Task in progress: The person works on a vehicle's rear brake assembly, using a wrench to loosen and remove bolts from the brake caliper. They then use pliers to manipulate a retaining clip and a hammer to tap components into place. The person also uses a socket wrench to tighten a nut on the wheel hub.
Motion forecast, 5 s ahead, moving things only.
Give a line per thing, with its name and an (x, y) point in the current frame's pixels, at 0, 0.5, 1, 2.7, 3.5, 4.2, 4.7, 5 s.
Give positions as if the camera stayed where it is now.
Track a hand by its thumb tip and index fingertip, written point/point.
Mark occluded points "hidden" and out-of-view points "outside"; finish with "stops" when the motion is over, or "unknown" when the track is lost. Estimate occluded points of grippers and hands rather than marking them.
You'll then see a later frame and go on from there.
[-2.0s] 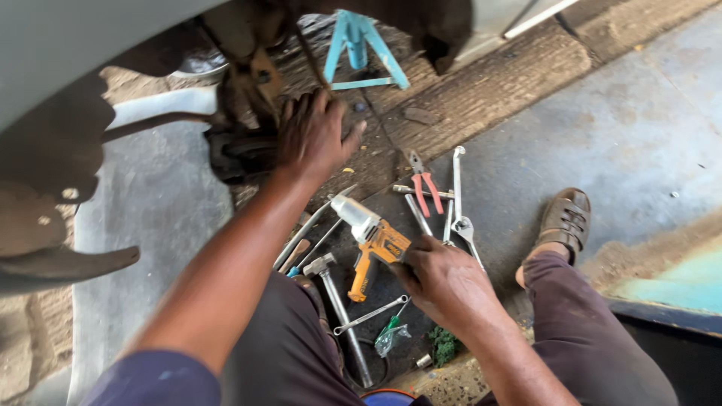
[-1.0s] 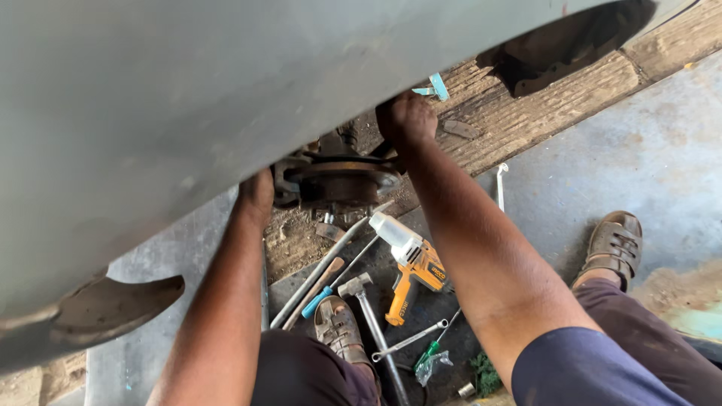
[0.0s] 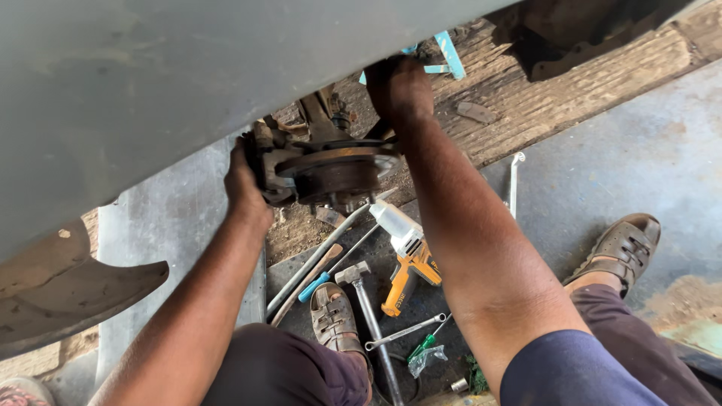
brake disc and hub assembly: (329, 169) (340, 165) (335, 164) (265, 148) stops
orange and silver impact wrench: (411, 250) (411, 250) (411, 250) (411, 250) (408, 261) (416, 344) stops
long steel bar wrench with blue-banded socket: (461, 343) (461, 343) (461, 343) (461, 343) (461, 343) (461, 343) (451, 329) (403, 373)
left hand: (240, 144)/(263, 143) (243, 164)/(259, 152) (246, 156)/(255, 149) unknown
right hand: (384, 94)/(391, 73) (376, 63)/(380, 56) (458, 77)/(456, 90) (448, 291)/(465, 283) (415, 298)/(440, 257) (490, 313)/(512, 313) (491, 321)/(510, 301) (474, 300)/(488, 297)

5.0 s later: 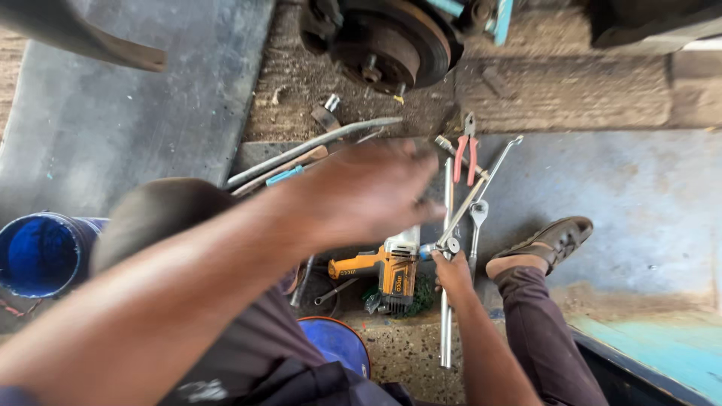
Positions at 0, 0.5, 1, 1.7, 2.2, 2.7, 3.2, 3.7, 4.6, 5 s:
long steel bar wrench with blue-banded socket: (448, 259) (504, 336) (487, 162) (548, 74) (486, 168) (524, 160) (505, 60) (438, 172) (496, 174) (430, 178)
left hand: (452, 208)/(428, 162) (468, 199)/(434, 199) (364, 94)/(382, 114) (396, 106)/(430, 106) (416, 105)/(402, 106) (380, 81)/(390, 91) (366, 67)/(386, 75) (404, 114)/(392, 114) (383, 116)/(396, 129) (377, 108)/(378, 114)
right hand: (435, 253)/(445, 254) (456, 256)/(466, 263) (489, 163)/(498, 160) (631, 77)/(641, 26) (500, 180)/(496, 175) (481, 168)/(493, 164) (542, 144)/(550, 121) (443, 183)/(450, 177) (502, 182)/(506, 167) (439, 183)/(445, 174)

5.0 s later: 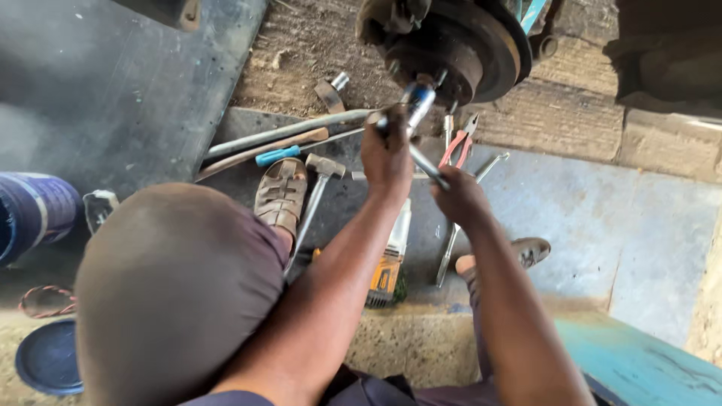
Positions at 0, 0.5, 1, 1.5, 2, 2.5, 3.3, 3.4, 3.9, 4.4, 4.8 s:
long steel bar wrench with blue-banded socket: (442, 183) (546, 141) (476, 186) (526, 191) (545, 187) (480, 203) (529, 207) (474, 194) (553, 199) (561, 192) (469, 197)
left hand: (404, 109)/(397, 111) (401, 110)/(423, 124) (437, 110)/(417, 113) (388, 119)/(407, 128) (419, 114)/(435, 134) (391, 126)/(397, 138) (421, 117)/(425, 127) (434, 121)/(419, 124) (400, 104)/(417, 116) (416, 112)/(432, 126) (437, 119)/(431, 123)
right hand: (436, 180)/(443, 171) (491, 152)/(506, 135) (469, 191)/(477, 180) (509, 201)/(523, 177) (534, 196)/(551, 183) (474, 211)/(480, 205) (510, 202)/(523, 197) (465, 196)/(477, 197) (525, 196)/(553, 184) (545, 199)/(560, 188) (460, 192)/(469, 188)

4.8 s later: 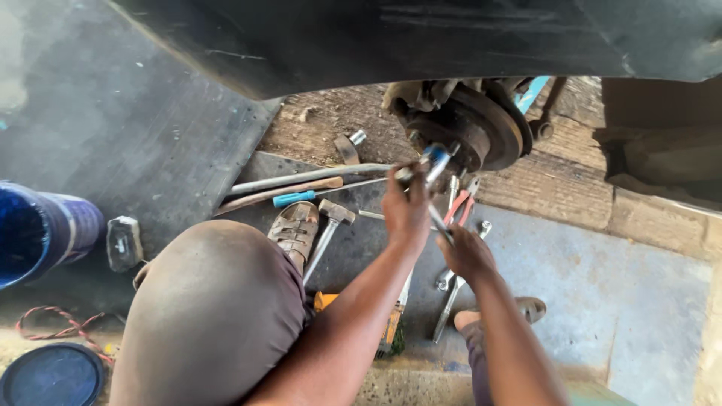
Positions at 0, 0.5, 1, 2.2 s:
long steel bar wrench with blue-banded socket: (449, 237) (552, 191) (458, 225) (532, 229)
left hand: (421, 165)/(416, 169) (395, 158)/(417, 166) (418, 163)/(407, 165) (399, 156)/(411, 170)
right hand: (441, 232)/(450, 229) (520, 195)/(536, 197) (454, 230)/(460, 229) (521, 236)/(533, 225)

